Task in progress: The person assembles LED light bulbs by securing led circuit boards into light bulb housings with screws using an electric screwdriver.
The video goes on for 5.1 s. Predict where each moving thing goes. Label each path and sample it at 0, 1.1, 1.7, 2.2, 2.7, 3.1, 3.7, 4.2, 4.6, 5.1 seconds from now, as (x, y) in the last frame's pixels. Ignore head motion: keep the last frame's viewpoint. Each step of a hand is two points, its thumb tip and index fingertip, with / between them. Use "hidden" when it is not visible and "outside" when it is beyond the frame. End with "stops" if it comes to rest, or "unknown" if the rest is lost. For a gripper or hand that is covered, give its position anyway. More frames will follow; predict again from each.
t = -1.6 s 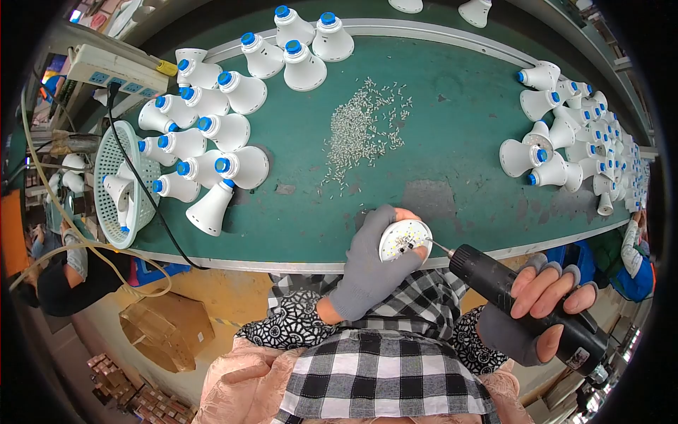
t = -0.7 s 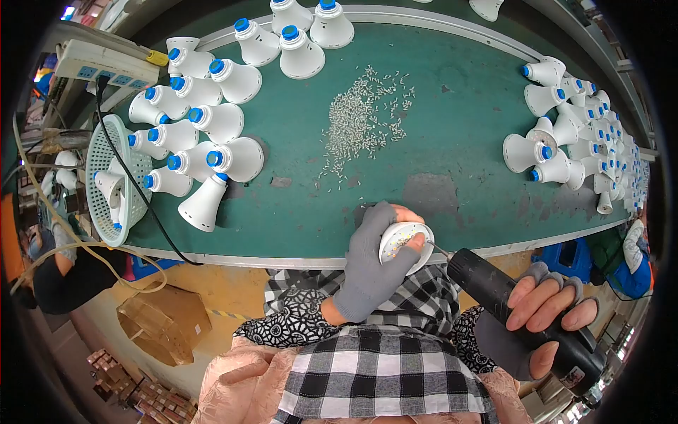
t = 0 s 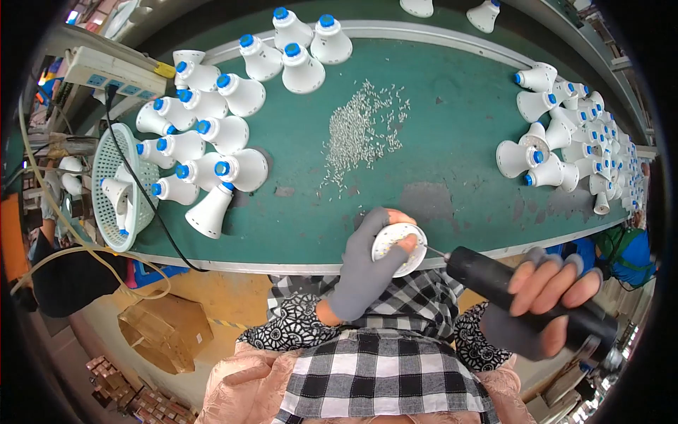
black electric screwdriver: (530, 300) (458, 235) (454, 230) (455, 229) (455, 229) (459, 228) (499, 217) (498, 208) (501, 215) (500, 215)
white bulb housing with blue cap: (399, 249) (430, 215) (426, 220) (429, 220) (429, 217) (427, 215) outside (531, 41) (536, 42) (532, 70)
left hand: (412, 240)/(411, 224) (424, 244)/(415, 200) (423, 253)/(418, 210) (425, 251)/(423, 207) (425, 249)/(422, 205) (429, 246)/(421, 209) outside (544, 45)/(537, 34) (550, 46)/(544, 37) (549, 46)/(546, 31)
right hand: (558, 323)/(573, 295) (466, 205)/(446, 187) (457, 199)/(441, 185) (461, 207)/(446, 189) (462, 200)/(451, 189) (464, 199)/(448, 188) (500, 205)/(484, 187) (495, 214)/(477, 197) (499, 214)/(482, 199) (497, 215)/(482, 200)

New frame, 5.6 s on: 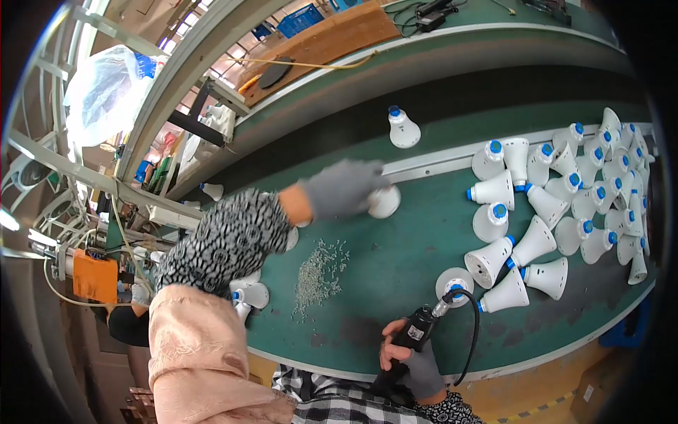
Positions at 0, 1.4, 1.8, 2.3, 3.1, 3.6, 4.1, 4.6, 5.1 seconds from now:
black electric screwdriver: (405, 348) (313, 380) (323, 373) (327, 368) (321, 371) (323, 378) (348, 296) (334, 269) (336, 267)
white bulb housing with blue cap: (382, 198) (342, 210) stops
white bulb housing with blue cap: (403, 128) (329, 364) (327, 365) (324, 357) (320, 358) (299, 351) (310, 356) stops
left hand: (370, 206)/(387, 183) (308, 381)/(303, 351) (313, 374)/(309, 345) (307, 378)/(307, 337) (295, 357)/(311, 342) (280, 352)/(295, 342) (294, 354)/(308, 346) (295, 349)/(304, 340) (297, 351)/(305, 341)
right hand: (388, 350)/(387, 333) (301, 373)/(314, 346) (308, 369)/(325, 346) (311, 366)/(327, 344) (306, 371)/(320, 346) (318, 375)/(333, 360) (351, 284)/(359, 277) (332, 252)/(341, 246) (334, 249)/(342, 243)

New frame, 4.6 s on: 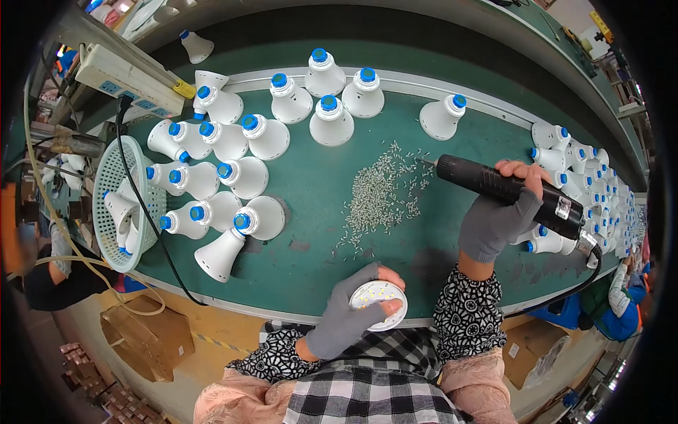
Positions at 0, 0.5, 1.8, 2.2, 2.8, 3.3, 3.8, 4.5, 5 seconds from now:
black electric screwdriver: (511, 193) (508, 190) (517, 293) (517, 298) (528, 312) (538, 330) (532, 337) (500, 384) (496, 388)
white bulb housing with blue cap: (378, 305) (382, 307) (387, 327) (387, 330) (391, 332) (393, 336) (388, 325) (401, 319) (404, 320)
left hand: (398, 306)/(399, 290) (401, 309)/(402, 291) (396, 329)/(417, 307) (394, 331)/(417, 310) (399, 334)/(422, 311) (402, 339)/(425, 320) (407, 327)/(410, 306) (415, 320)/(413, 301) (418, 321)/(415, 303)
right hand: (536, 176)/(529, 169) (532, 172)/(523, 166) (568, 274)/(561, 271) (569, 280)/(562, 277) (578, 303)/(578, 286) (574, 340)/(581, 308) (574, 346)/(577, 323) (522, 412)/(545, 380) (516, 416)/(542, 382)

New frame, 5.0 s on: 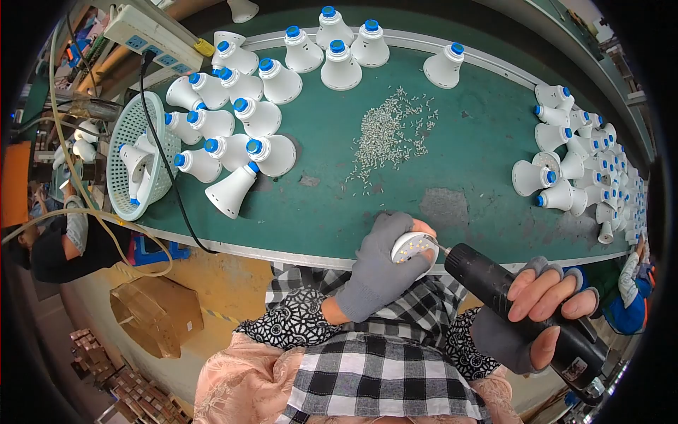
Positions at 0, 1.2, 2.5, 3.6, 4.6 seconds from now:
black electric screwdriver: (523, 312) (463, 256) (517, 114) (550, 242) (548, 254)
white bulb housing with blue cap: (414, 253) (415, 217) (403, 237) (416, 268) (413, 274)
left hand: (429, 254)/(426, 236) (400, 217)/(406, 194) (421, 247)/(415, 217) (423, 278)/(446, 234) (417, 282)/(445, 245)
right hand: (553, 341)/(573, 308) (446, 249)/(462, 207) (532, 91)/(536, 88) (606, 235)/(597, 227) (605, 249)/(600, 231)

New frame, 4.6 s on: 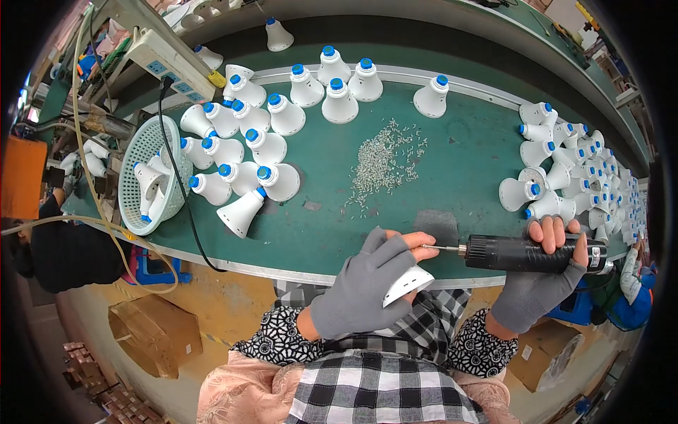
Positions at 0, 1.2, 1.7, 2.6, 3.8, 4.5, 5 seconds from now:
black electric screwdriver: (530, 254) (519, 299) (518, 299) (513, 301) (450, 243) (492, 140) (492, 138)
white bulb housing with blue cap: (406, 282) (397, 259) (394, 254) (408, 264) (407, 253) (407, 243) (406, 243)
left hand: (410, 290)/(432, 253) (414, 266)/(403, 239) (407, 259)/(398, 232) (420, 270)/(411, 245) (410, 266)/(409, 231) (425, 256)/(423, 229) (423, 258)/(421, 232)
right hand: (584, 241)/(578, 226) (560, 308)/(563, 287) (564, 311)/(569, 289) (545, 314)/(558, 291) (426, 250)/(424, 231) (509, 119)/(512, 115) (509, 118)/(512, 116)

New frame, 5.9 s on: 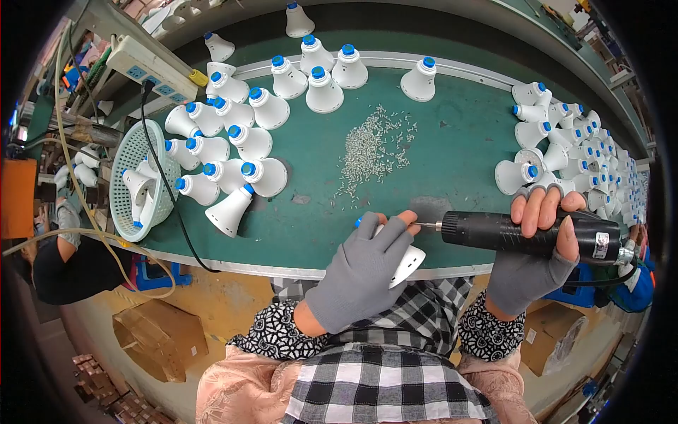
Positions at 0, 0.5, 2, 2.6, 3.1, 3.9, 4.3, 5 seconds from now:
black electric screwdriver: (527, 234) (529, 235) (534, 269) (528, 298) (519, 312) (509, 312) (512, 307) (530, 298)
white bulb housing with blue cap: (403, 262) (400, 264) (391, 247) (387, 240) (399, 242) (415, 252) (412, 250) (407, 247)
left hand: (398, 271)/(418, 229) (403, 274)/(419, 228) (409, 260)/(403, 231) (393, 239)/(392, 220) (410, 239)/(406, 219) (426, 248)/(415, 229) unknown
right hand: (570, 228)/(570, 197) (577, 227)/(575, 201) (582, 268)/(582, 249) (574, 317)/(579, 294) (558, 345)/(574, 317) (528, 340)/(555, 318) (535, 332)/(558, 309) (553, 309)/(571, 282)

